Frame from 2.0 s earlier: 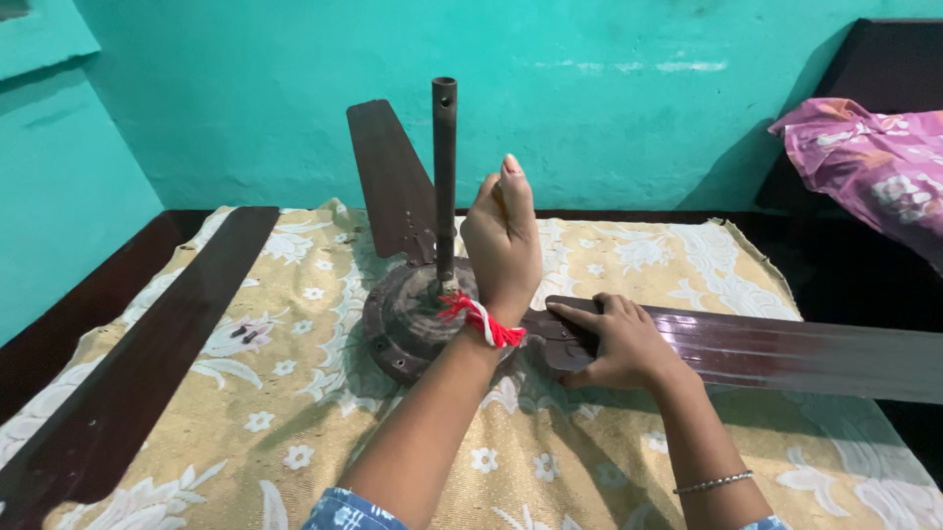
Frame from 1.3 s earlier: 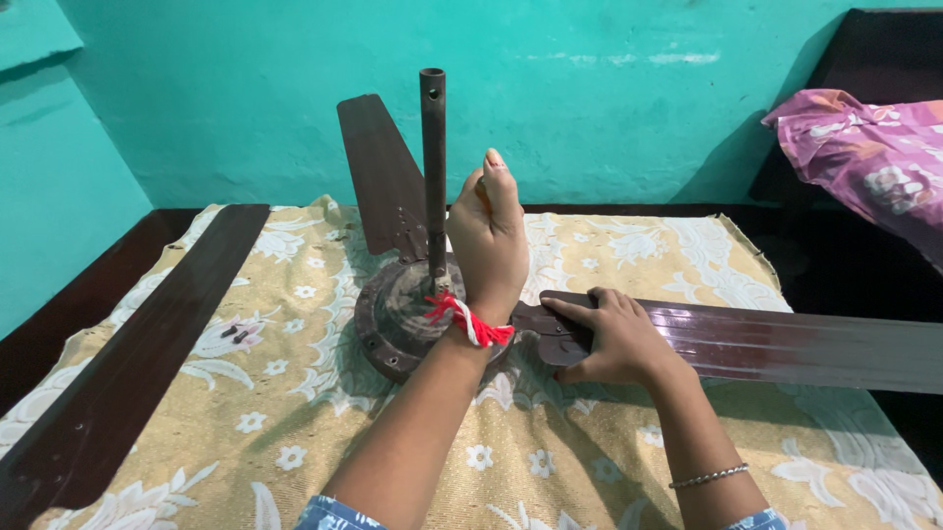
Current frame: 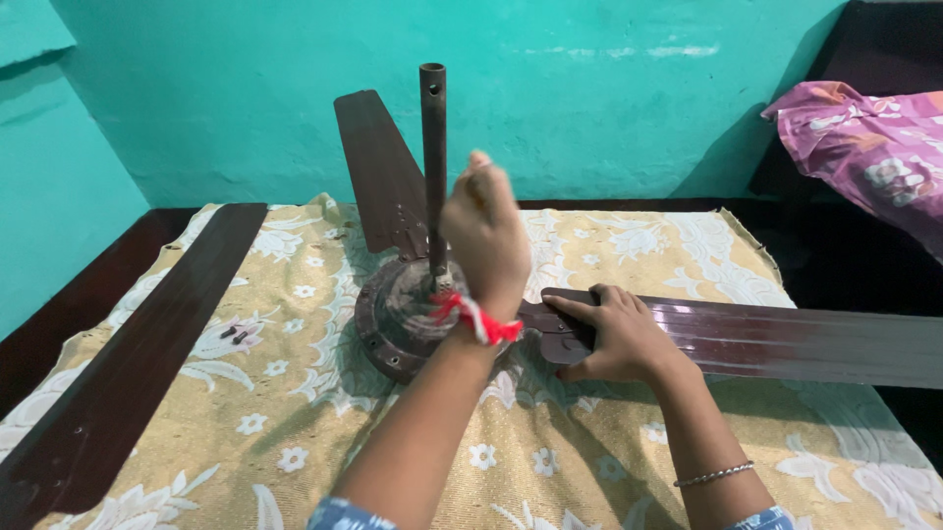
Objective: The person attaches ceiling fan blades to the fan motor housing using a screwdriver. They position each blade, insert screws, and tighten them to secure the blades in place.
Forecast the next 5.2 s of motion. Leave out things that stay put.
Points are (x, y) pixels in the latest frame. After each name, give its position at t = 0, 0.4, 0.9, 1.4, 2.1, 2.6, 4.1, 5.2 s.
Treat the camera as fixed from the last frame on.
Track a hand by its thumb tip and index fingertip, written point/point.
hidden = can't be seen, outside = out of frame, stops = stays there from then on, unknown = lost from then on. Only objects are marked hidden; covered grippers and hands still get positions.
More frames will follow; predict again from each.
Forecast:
yellow-handled screwdriver: (480, 206) (495, 192) (484, 239) (472, 287) (540, 192) (469, 297) (458, 371) (458, 433)
left hand: (482, 155)/(508, 207) (508, 141)/(514, 199) (520, 147)/(514, 198) (404, 205)/(445, 247) (569, 156)/(562, 211) (435, 208)/(458, 249) (443, 373)/(445, 345) (373, 263)/(369, 278)
right hand: (563, 387)/(548, 302) (577, 385)/(546, 304) (575, 389)/(541, 298) (524, 361)/(538, 296) (550, 367)/(534, 326) (536, 349)/(530, 301) (539, 355)/(531, 300) (536, 339)/(534, 289)

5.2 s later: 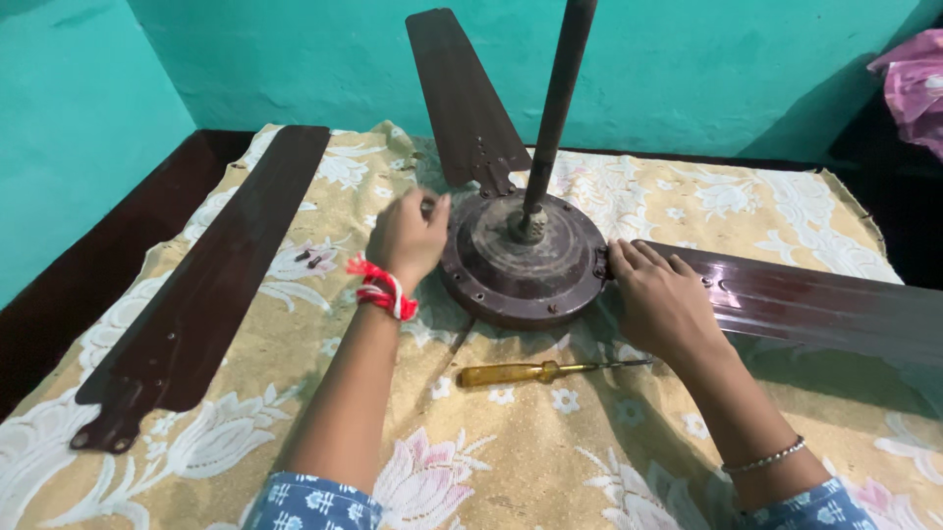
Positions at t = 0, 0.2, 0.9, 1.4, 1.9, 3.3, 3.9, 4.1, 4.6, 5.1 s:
ceiling fan motor with downrod and attached blades: (525, 253) (519, 253) (528, 249) (525, 249) (535, 257) (540, 260) (534, 254) (540, 255) (545, 255) (534, 250)
left hand: (449, 194)/(440, 210) (439, 221)/(430, 255) (453, 224)/(431, 271) (402, 213)/(398, 215) (382, 203)/(386, 231) (482, 235)/(453, 239) (473, 249)/(453, 271) (483, 260)/(463, 274) (484, 270)/(465, 257) (467, 248)/(436, 261)
right hand: (611, 286)/(613, 234) (623, 300)/(609, 252) (664, 254)/(680, 240) (603, 257)/(596, 280) (616, 258)/(611, 283) (631, 266)/(608, 268) (656, 248)/(623, 248) (622, 256)/(605, 263) (608, 273)/(602, 283) (621, 268)/(604, 269)

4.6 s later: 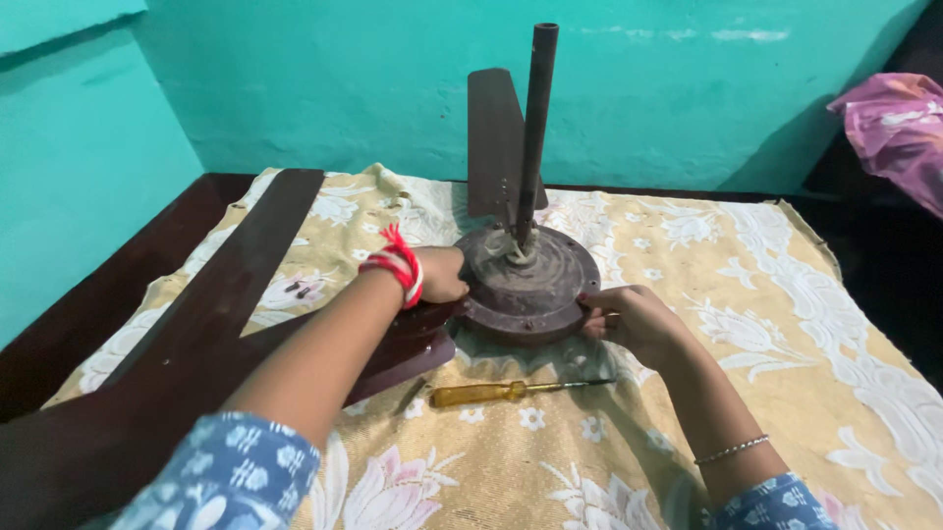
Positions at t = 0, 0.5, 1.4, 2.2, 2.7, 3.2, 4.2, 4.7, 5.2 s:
dark brown fan blade: (230, 283) (230, 283) (230, 283) (177, 248) (199, 263) (190, 258) (292, 13) (713, 304) (773, 370)
left hand: (467, 293)/(450, 281) (452, 272)/(423, 285) (416, 257)/(395, 291) (245, 318)/(190, 288) (237, 329)/(152, 280) (236, 324)/(133, 280) (347, 221)/(193, 121) (546, 357)/(512, 228) (585, 263)/(549, 220)
right hand: (587, 295)/(581, 306) (599, 291)/(583, 291) (579, 276)/(605, 235) (357, 329)/(352, 313) (350, 329)/(357, 312) (356, 328)/(364, 312) (430, 240)/(388, 181) (578, 360)/(576, 227) (704, 422)/(714, 283)

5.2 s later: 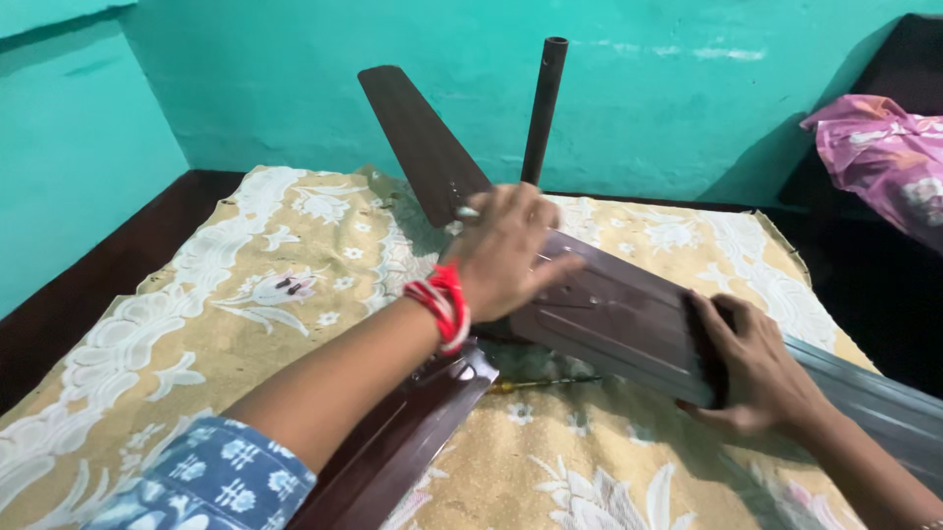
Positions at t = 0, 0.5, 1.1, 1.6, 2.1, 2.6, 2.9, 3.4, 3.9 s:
ceiling fan motor with downrod and attached blades: (519, 280) (519, 280) (511, 276) (511, 276) (507, 288) (493, 287) (482, 285) (484, 275) (484, 275)
dark brown fan blade: (744, 365) (735, 370) (754, 404) (755, 429) (737, 428) (737, 428) (737, 428) (737, 428) (789, 422)
left hand: (577, 265)/(545, 225) (493, 268)/(465, 238) (499, 357)/(449, 264) (483, 347)/(437, 303) (472, 351)/(432, 303) (444, 350)/(411, 290) (425, 344)/(393, 291) (454, 300)/(431, 253) (558, 409)/(553, 379)
right hand: (683, 415)/(693, 287) (658, 413)/(650, 291) (647, 447)/(607, 311) (631, 424)/(603, 328) (570, 267)/(555, 292) (558, 271)/(543, 288) (546, 274)/(531, 293) (568, 299)/(573, 294) (622, 473)/(589, 357)

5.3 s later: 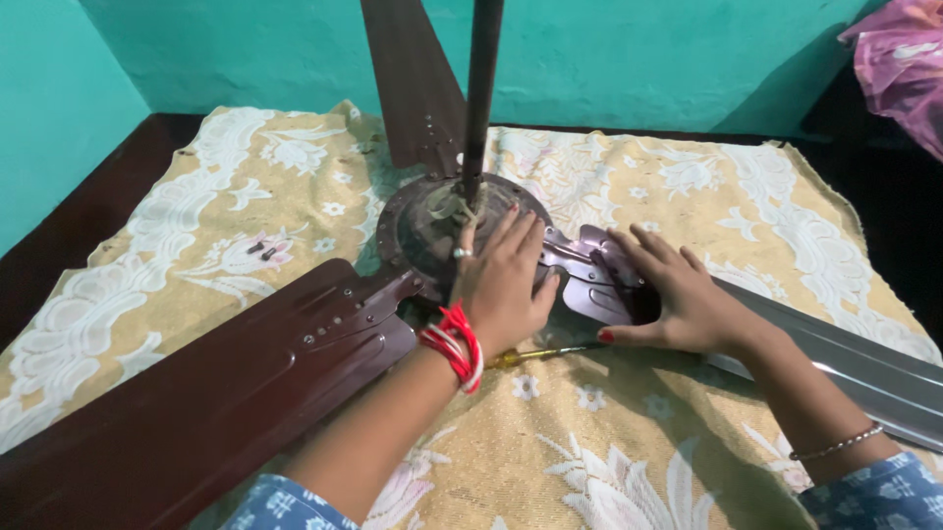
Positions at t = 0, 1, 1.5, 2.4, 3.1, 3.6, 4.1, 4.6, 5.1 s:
dark brown fan blade: (759, 336) (626, 278) (626, 278) (626, 278) (796, 345) (796, 342) (791, 343) (784, 339) (776, 307)
small dark screw: (268, 253) (268, 253) (268, 253) (279, 206) (638, 244) (643, 246) (636, 239) (628, 232) (620, 224)
left hand: (553, 279)/(538, 223) (241, 258)/(265, 234) (251, 274)/(251, 256) (247, 261)/(255, 255) (534, 145)/(508, 87) (602, 268)/(572, 296) (586, 284)/(585, 315) (582, 252)/(602, 270) (582, 256)/(604, 263)
right hand: (606, 344)/(618, 228) (301, 229)/(280, 223) (297, 269)/(265, 232) (282, 208)/(294, 199) (641, 251)/(643, 239) (647, 251)/(645, 242) (650, 250)/(644, 242) (651, 246)/(647, 237) (630, 233)/(628, 212)

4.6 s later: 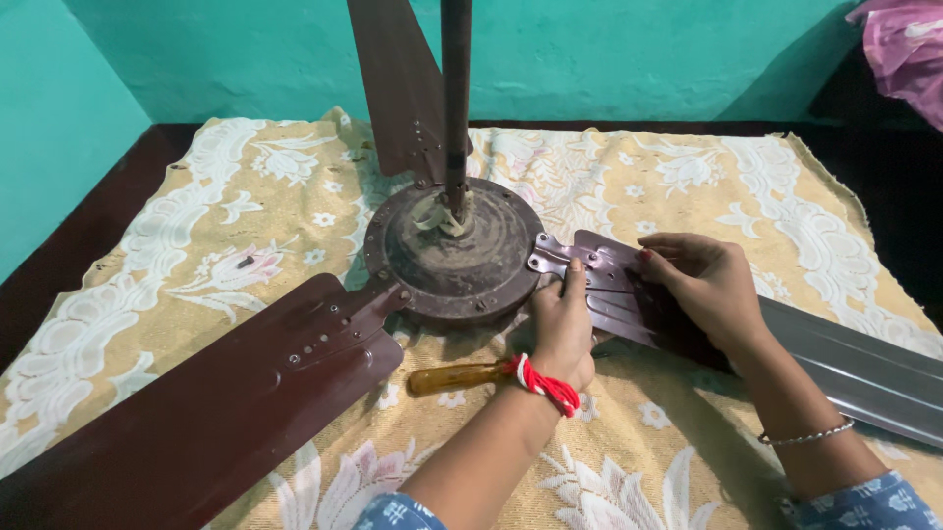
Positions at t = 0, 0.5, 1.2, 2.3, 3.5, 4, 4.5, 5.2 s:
yellow-handled screwdriver: (501, 371) (501, 371) (501, 371) (501, 371) (501, 371) (500, 381) (485, 393) (485, 237)
dark brown fan blade: (788, 350) (779, 317) (755, 311) (753, 310) (778, 325) (795, 338) (784, 335) (795, 335)
small dark screw: (621, 243) (612, 236) (546, 236) (539, 239) stops
left hand: (575, 263)/(597, 281) (576, 268)/(599, 274) (579, 272)/(593, 272) (584, 272)/(594, 280) (584, 290)/(590, 298) (463, 386)/(473, 377) (449, 351)/(453, 335) (476, 239)/(463, 231)
right hand: (646, 256)/(643, 247) (622, 245)/(620, 223) (557, 242)/(551, 226) (554, 247)/(544, 235) stops

